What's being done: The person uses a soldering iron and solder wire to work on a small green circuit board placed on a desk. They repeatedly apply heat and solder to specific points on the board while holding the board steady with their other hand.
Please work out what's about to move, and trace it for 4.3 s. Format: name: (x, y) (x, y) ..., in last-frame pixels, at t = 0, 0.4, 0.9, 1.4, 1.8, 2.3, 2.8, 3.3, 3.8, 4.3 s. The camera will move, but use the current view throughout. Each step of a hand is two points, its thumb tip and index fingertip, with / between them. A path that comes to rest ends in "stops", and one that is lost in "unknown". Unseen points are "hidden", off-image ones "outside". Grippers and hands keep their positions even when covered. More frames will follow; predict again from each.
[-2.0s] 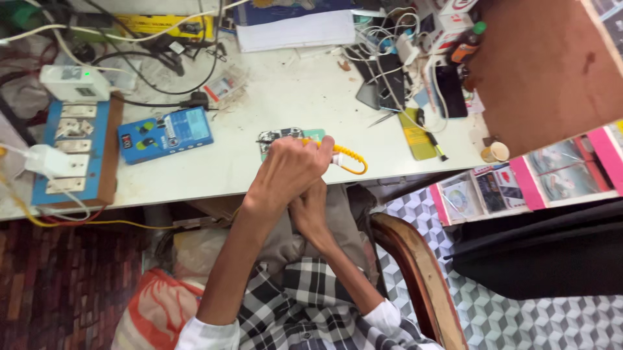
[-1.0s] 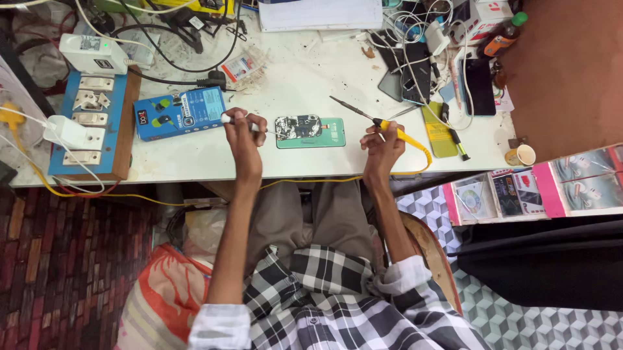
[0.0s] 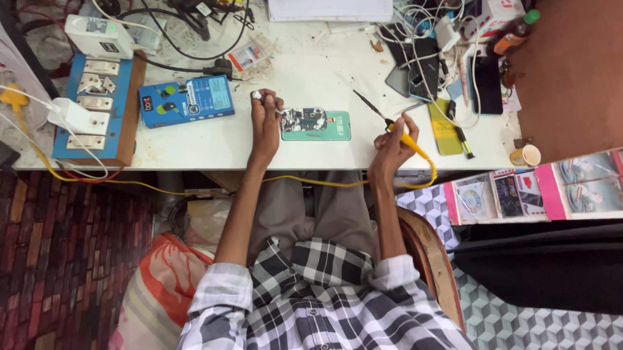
yellow soldering iron: (396, 129) (405, 132) (416, 136) (386, 123) (378, 133) (376, 135) (376, 136) (378, 126) (394, 119) (380, 128)
white-capped solder wire tube: (266, 102) (266, 103) (266, 101) (262, 100) (264, 104) (269, 108) (274, 112) (267, 98) (265, 100) (262, 95)
small circuit board: (304, 120) (304, 118) (300, 116) (303, 117) (307, 111) (309, 106) (314, 109) (307, 116) (303, 116) (300, 113)
left hand: (269, 96)/(274, 97) (268, 95)/(274, 98) (271, 96)/(275, 96) (265, 93)/(270, 93) (266, 100)/(272, 98) (297, 142)/(314, 125) (284, 106)/(276, 96) (273, 93)/(266, 83) (271, 97)/(258, 77) (269, 91)/(260, 74)
right hand: (401, 120)/(398, 119) (406, 131)/(402, 131) (426, 132)/(418, 133) (394, 116)/(387, 120) (380, 125)/(375, 128) (376, 124)/(370, 127) (376, 127)/(370, 130) (384, 126)/(377, 119) (405, 119)/(389, 117) (383, 121)/(377, 126)

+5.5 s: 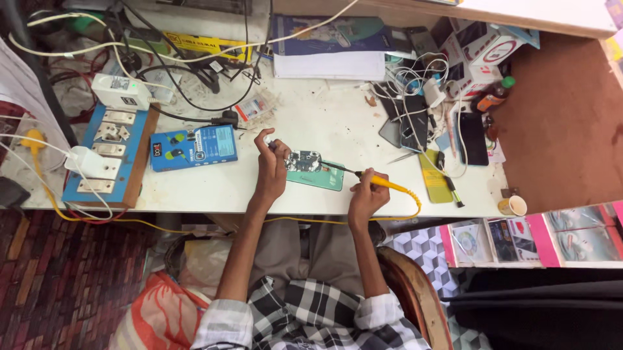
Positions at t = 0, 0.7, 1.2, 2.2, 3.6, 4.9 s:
left hand: (281, 144)/(274, 132) (281, 150)/(275, 136) (280, 144)/(275, 135) (279, 135)/(277, 126) (283, 144)/(282, 134) (306, 164)/(292, 144)
right hand: (372, 169)/(367, 174) (365, 167)/(362, 171) (360, 163)/(359, 168) (357, 163)/(357, 166) (372, 171)/(366, 175) (377, 165)/(376, 165)

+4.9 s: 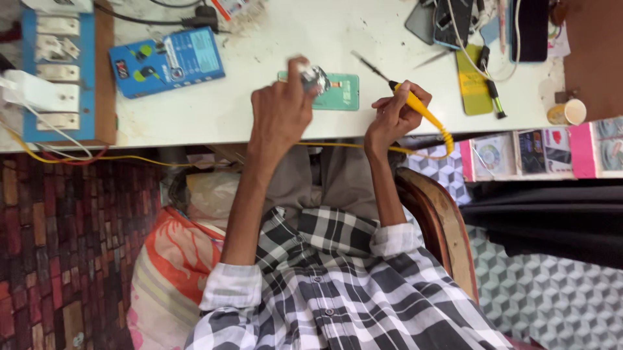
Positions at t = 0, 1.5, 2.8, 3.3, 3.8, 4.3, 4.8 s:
yellow soldering iron: (403, 91) (359, 97) (354, 82) (353, 82) (355, 82) (349, 83) (349, 81)
white-capped solder wire tube: hidden hidden (266, 77) (271, 87) (277, 78) (279, 66) (272, 63)
small circuit board: (310, 80) (316, 93) (310, 95) (312, 89) (312, 92) (311, 95) (305, 84)
left hand: (314, 82)/(295, 55) (316, 107)/(307, 80) (279, 79)/(276, 67) (282, 82)/(284, 87) (287, 75)/(289, 75) (290, 65)/(291, 64) (283, 61)/(284, 59)
right hand: (406, 81)/(404, 81) (362, 112)/(353, 86) (354, 99)/(347, 74) (342, 96)/(347, 74) (338, 94)/(350, 74) (345, 98)/(347, 77) (347, 89)/(347, 72)

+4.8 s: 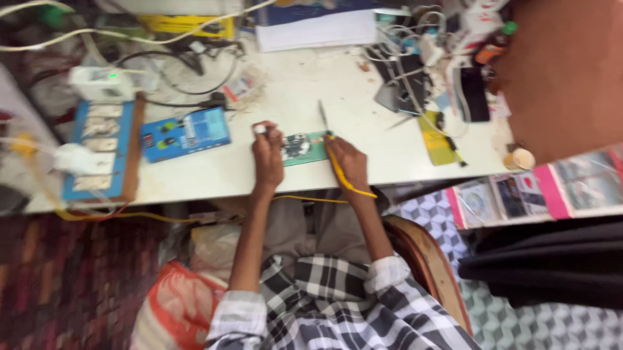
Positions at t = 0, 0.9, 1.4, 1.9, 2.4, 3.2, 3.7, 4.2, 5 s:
yellow soldering iron: (329, 143) (392, 147) (388, 156) (385, 154) (389, 154) (384, 142) (395, 153) (390, 155) (379, 149)
left hand: (274, 130)/(275, 129) (272, 127)/(274, 128) (272, 135)/(276, 135) (274, 137)/(277, 130) (276, 133)/(283, 130) (275, 134)/(281, 129) (275, 140)/(265, 121) (276, 142)/(268, 122) (279, 138)/(269, 122)
right hand: (328, 149)/(326, 136) (396, 148)/(390, 141) (394, 150)/(386, 162) (390, 150)/(382, 144) (388, 150)/(389, 138) (387, 141)/(381, 133) (401, 145)/(390, 142) (395, 142)/(390, 144) (376, 141)/(374, 147)

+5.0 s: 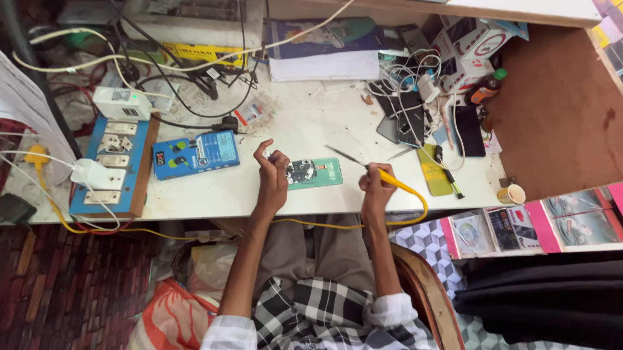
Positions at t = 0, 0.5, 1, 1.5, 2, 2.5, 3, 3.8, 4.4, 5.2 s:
yellow soldering iron: (378, 172) (358, 176) (354, 173) (351, 180) (357, 178) (355, 179) (354, 178) (355, 179) (381, 178) (375, 189)
right hand: (375, 165)/(373, 170) (353, 169)/(354, 173) (346, 168)/(349, 173) (344, 171)/(348, 176) (352, 168)/(353, 175) (349, 170)/(351, 176) (348, 169)/(351, 176) (348, 170)/(351, 177) (379, 170)/(380, 167) (373, 176)/(371, 182)

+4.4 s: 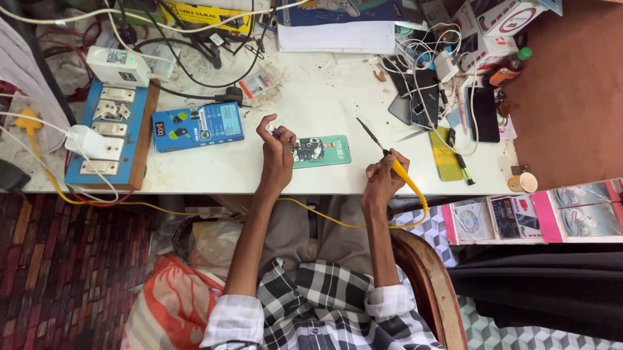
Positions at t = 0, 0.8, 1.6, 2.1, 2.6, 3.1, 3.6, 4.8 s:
yellow soldering iron: (393, 161) (386, 172) (374, 162) (376, 161) (378, 149) (390, 148) (379, 157) (373, 161)
right hand: (393, 153)/(393, 150) (386, 159)/(383, 165) (372, 150)/(379, 157) (374, 151)/(378, 160) (376, 148)/(376, 141) (403, 141)/(389, 135) (378, 145)/(377, 152) (368, 150)/(373, 158)

